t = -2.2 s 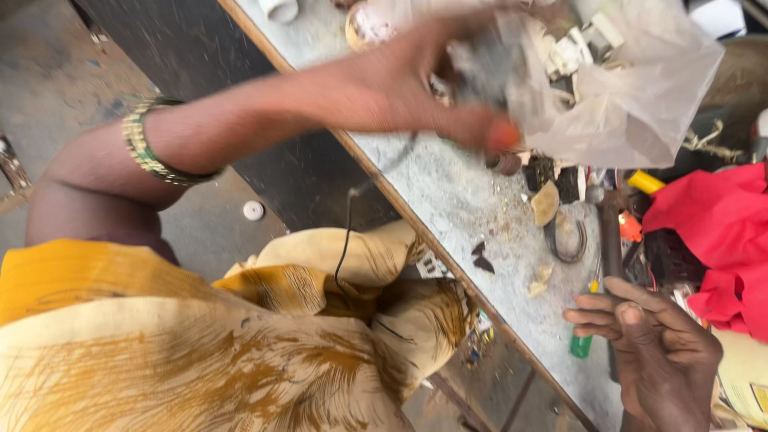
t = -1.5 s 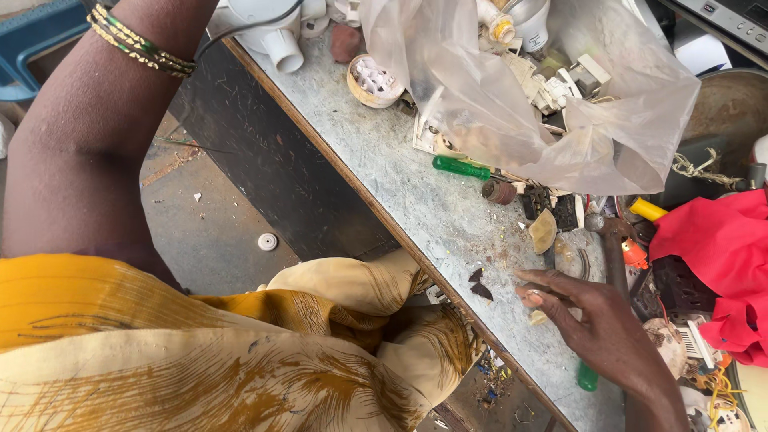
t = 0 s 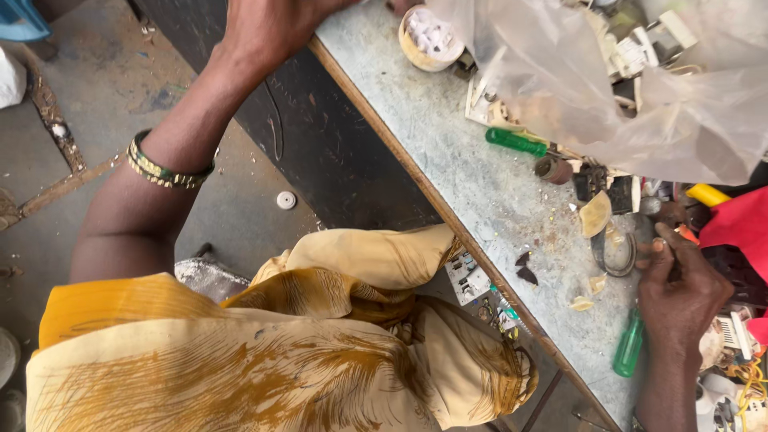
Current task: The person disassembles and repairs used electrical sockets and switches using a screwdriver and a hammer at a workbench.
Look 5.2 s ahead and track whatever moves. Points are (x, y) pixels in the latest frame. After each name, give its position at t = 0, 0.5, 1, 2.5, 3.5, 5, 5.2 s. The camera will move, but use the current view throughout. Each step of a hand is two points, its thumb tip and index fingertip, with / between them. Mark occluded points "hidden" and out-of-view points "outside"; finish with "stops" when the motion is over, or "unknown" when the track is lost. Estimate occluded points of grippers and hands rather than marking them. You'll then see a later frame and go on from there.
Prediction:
beige rounded plug housing: hidden hidden hidden hidden (520, 103) (548, 205) (551, 207)
yellow rectangular socket block: hidden hidden hidden hidden (524, 135) (537, 202) (536, 212)
translucent plastic bag of parts: (612, 84) (612, 84) (612, 84) (630, 151) (611, 99) hidden hidden
brown threaded cylindrical holder: (553, 169) (553, 169) (553, 169) (536, 189) (575, 228) stops
grey component with black wire: hidden (267, 105) (161, 87) hidden hidden hidden hidden
right hand: (662, 249)/(657, 233) (655, 249)/(651, 237) (634, 269)/(637, 262) (563, 225)/(548, 188) (620, 229)/(620, 204) (590, 243)/(589, 221) (591, 244)/(589, 220)

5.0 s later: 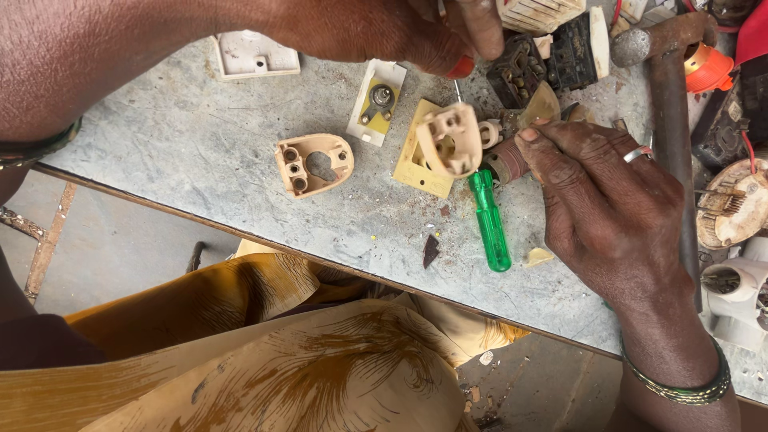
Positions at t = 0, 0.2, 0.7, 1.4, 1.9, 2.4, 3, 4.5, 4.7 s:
screwdriver with thick green handle: (488, 216) (488, 216) (488, 216) (488, 216) (488, 216) (480, 170) (517, 147) stops
beige rounded plug housing: (450, 139) (453, 144) (457, 166) (458, 201) (462, 101) outside (459, 131) (474, 162) (474, 162)
yellow rectangular socket block: (421, 154) (414, 48) stops
left hand: (470, 63)/(481, 59) (457, 99)/(476, 82) (428, 187)/(484, 144) (434, 237)/(466, 178) (431, 135)/(443, 64) (509, 75)/outside (434, 172)/(416, 106) unknown
right hand: (545, 164)/(527, 137) (546, 167)/(526, 137) (548, 166)/(527, 135) (542, 163)/(520, 133) (606, 143)/(595, 121) (487, 234)/(473, 186) (559, 146)/(567, 130) (555, 192)/(550, 158) (555, 194)/(549, 158)

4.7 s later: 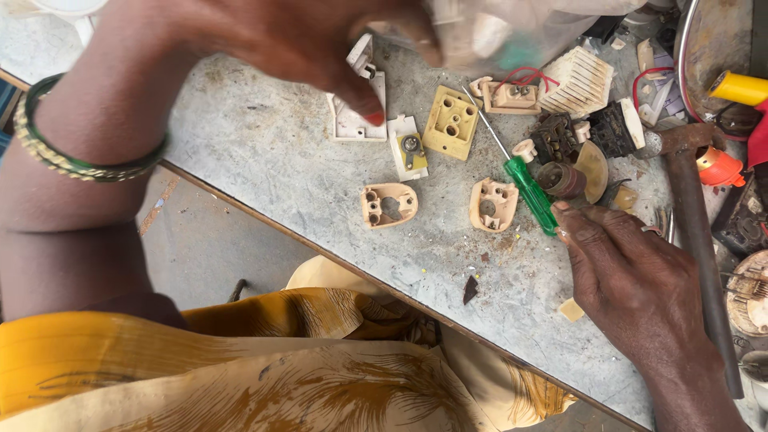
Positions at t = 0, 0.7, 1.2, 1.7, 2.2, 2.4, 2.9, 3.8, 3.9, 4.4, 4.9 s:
white square plate with metal socket: (358, 110) (358, 110) (358, 110) (372, 102) (389, 100) (386, 86) (567, 174) (634, 240) (639, 238) (630, 231) (635, 257)
white rectangular switch with terminals: (359, 55) (359, 55) (338, 83) (348, 76) (322, 79) stops
left hand: (387, 132)/(444, 54) (343, 147)/(396, 64) (354, 113)/(390, 78) (375, 106)/(383, 90) (391, 106)/(391, 77) (401, 90)/(389, 60) (572, 132)/(559, 138) (626, 206)/(588, 224) (632, 200)/(590, 223) (612, 221)/(564, 215) (592, 247)/(651, 215)
right hand: (570, 242)/(564, 210) (588, 263)/(583, 223) (595, 263)/(595, 240) (588, 253)/(583, 215) (584, 255)/(577, 215) (584, 244)/(577, 212) (588, 246)/(636, 223) (587, 243)/(695, 214) (585, 239)/(699, 213) (577, 244)/(683, 212) (631, 271)/(675, 209)

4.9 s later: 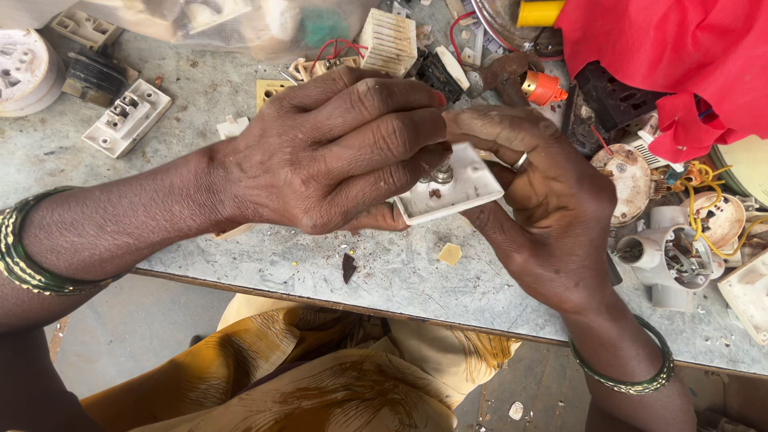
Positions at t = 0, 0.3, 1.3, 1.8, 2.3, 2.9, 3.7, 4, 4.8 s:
white square plate with metal socket: (446, 184) (454, 185) (510, 308) (445, 250) (455, 145) (445, 139) (430, 142) (434, 148) (435, 150)
left hand: (415, 188)/(439, 137) (408, 181)/(439, 152) (296, 341)/(294, 323) (355, 403)/(386, 264) (473, 200)/(532, 80) (464, 171)/(488, 100) (453, 138)/(464, 103) (454, 146)/(465, 100) (456, 148)/(465, 103)
right hand: (460, 199)/(475, 123) (492, 237)/(460, 130) (527, 327)/(536, 293) (480, 249)/(493, 227) (524, 130)/(509, 142) (460, 164)/(447, 168) (462, 165)/(464, 160) (461, 170)/(459, 171) (454, 173)/(454, 171)

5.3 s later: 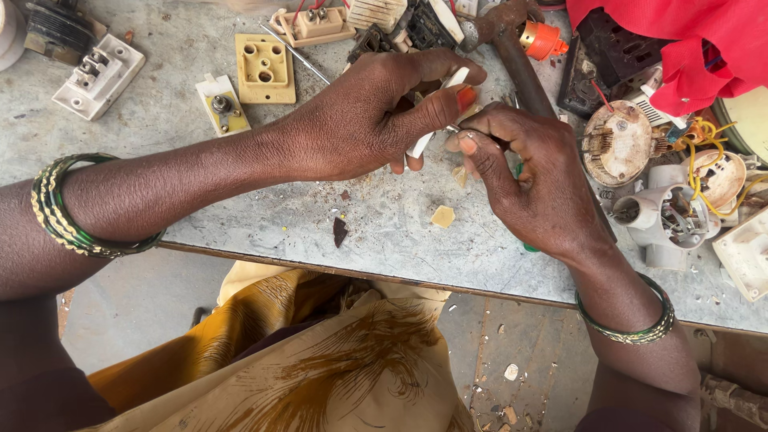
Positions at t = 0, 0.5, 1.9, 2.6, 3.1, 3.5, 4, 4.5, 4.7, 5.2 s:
white square plate with metal socket: (439, 113) (444, 95) (447, 118) (449, 93) (433, 57) (424, 76) (416, 99) (418, 97) (418, 96) (417, 91)
green screwdriver with yellow collar: (521, 178) hidden hidden hidden (538, 198) (550, 193) (495, 215) (491, 221) (491, 217) (491, 211)
left hand: (462, 107)/(475, 67) (454, 93)/(464, 46) (442, 105)/(431, 98) (439, 109)/(414, 82) (423, 63)/(405, 63) (410, 73)/(402, 55) (415, 81)/(392, 69) (417, 80)/(393, 64) (417, 82)/(396, 58) (416, 76)/(405, 36)
right hand: (464, 143)/(460, 145) (481, 132)/(482, 127) (472, 132)/(476, 118) (461, 131)/(476, 124) (542, 178)/(551, 152) (535, 201)/(545, 151) (484, 228)/(480, 165) (491, 232)/(476, 167) (487, 230)/(478, 165) (485, 224)/(478, 161)

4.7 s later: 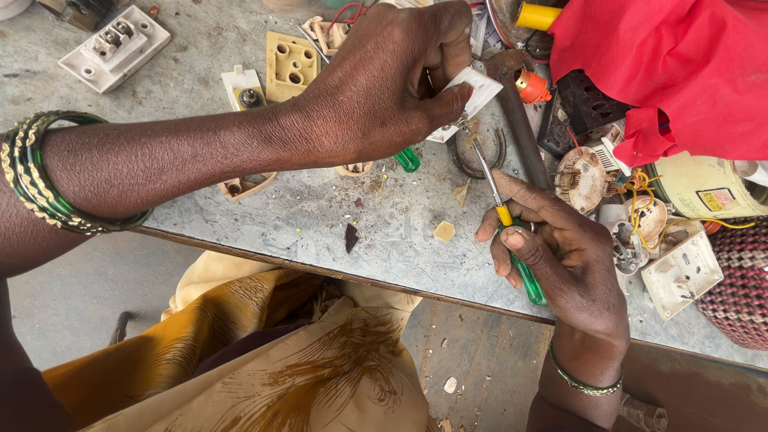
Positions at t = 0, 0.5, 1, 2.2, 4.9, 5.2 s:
white square plate with metal socket: (464, 104) (466, 99) (473, 87) (488, 96) outside outside
green screwdriver with yellow collar: (509, 223) (506, 218) (526, 204) (524, 227) (510, 103) (523, 114)
left hand: (465, 92)/(451, 67) (467, 86)/(467, 48) (473, 70)/(458, 59) (490, 82)/(493, 41) (453, 3)/outside (468, 43)/(456, 10)
right hand: (510, 234)/(501, 175) (506, 229)/(500, 171) (535, 212)/(525, 166) (517, 253)/(533, 212) (509, 128)/(504, 100) (533, 133)/(543, 89)

